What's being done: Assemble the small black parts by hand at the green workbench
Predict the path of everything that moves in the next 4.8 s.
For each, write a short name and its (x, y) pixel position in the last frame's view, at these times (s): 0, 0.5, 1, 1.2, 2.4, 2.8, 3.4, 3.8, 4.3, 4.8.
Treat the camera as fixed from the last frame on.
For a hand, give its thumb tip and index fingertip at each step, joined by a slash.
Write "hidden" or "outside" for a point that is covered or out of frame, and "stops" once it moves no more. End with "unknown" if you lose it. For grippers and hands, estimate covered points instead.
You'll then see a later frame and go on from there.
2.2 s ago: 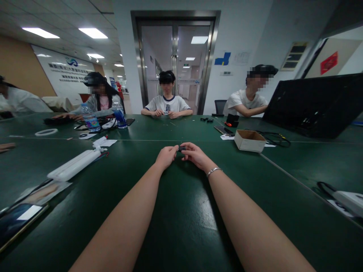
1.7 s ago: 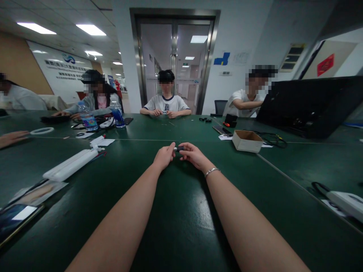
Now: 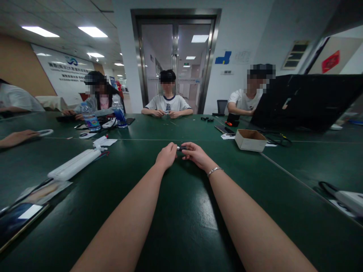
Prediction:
small black part with a silver tip: (182, 148) (181, 149) (179, 152) (179, 154) hidden (150, 163) (177, 150) (180, 147) stops
right hand: (181, 152)/(182, 146) (181, 152)/(182, 146) (175, 158)/(176, 152) (174, 159)/(176, 156) unknown

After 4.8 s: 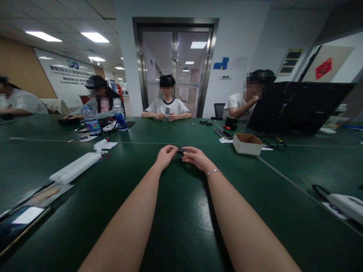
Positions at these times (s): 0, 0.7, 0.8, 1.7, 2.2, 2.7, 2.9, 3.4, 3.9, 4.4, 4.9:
left hand: (178, 148)/(177, 150) (177, 147)/(175, 150) (177, 147)/(175, 151) (175, 148)/(174, 153) (175, 148)/(174, 157) (174, 148)/(173, 160) (175, 148)/(173, 158) (175, 150)/(174, 146) (175, 150)/(174, 145) (175, 149)/(175, 147) (176, 151)/(176, 149)

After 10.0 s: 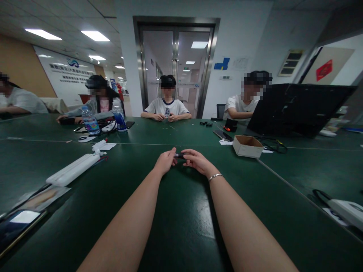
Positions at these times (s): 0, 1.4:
right hand: (184, 157)/(182, 152) (178, 165)/(179, 157)

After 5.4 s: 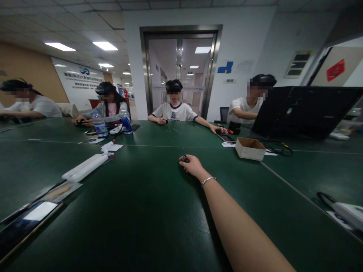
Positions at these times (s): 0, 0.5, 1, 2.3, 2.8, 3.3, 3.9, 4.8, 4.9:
right hand: (181, 163)/(179, 160) (181, 163)/(179, 160) (180, 164)/(179, 160) (183, 162)/(181, 157) (185, 157)/(185, 153) (182, 160)/(183, 155) (184, 156)/(184, 157) (185, 159)/(185, 153) (185, 159)/(185, 153)

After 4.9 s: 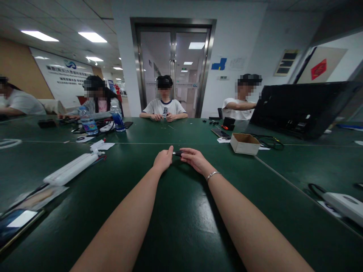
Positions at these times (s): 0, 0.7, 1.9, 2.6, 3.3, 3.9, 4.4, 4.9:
left hand: (173, 145)/(172, 160) (174, 148)/(174, 150) (176, 151)/(177, 150) (174, 150)/(176, 150) (175, 153)/(175, 147) (178, 155)/(177, 150) (177, 152)/(176, 151) (177, 150)/(174, 151)
right hand: (181, 155)/(181, 150) (181, 151)/(182, 151) (181, 152)/(182, 151) (181, 152)/(182, 151) (180, 149)/(181, 155) (180, 152)/(182, 148) (180, 148)/(179, 150) (179, 153)/(181, 147)

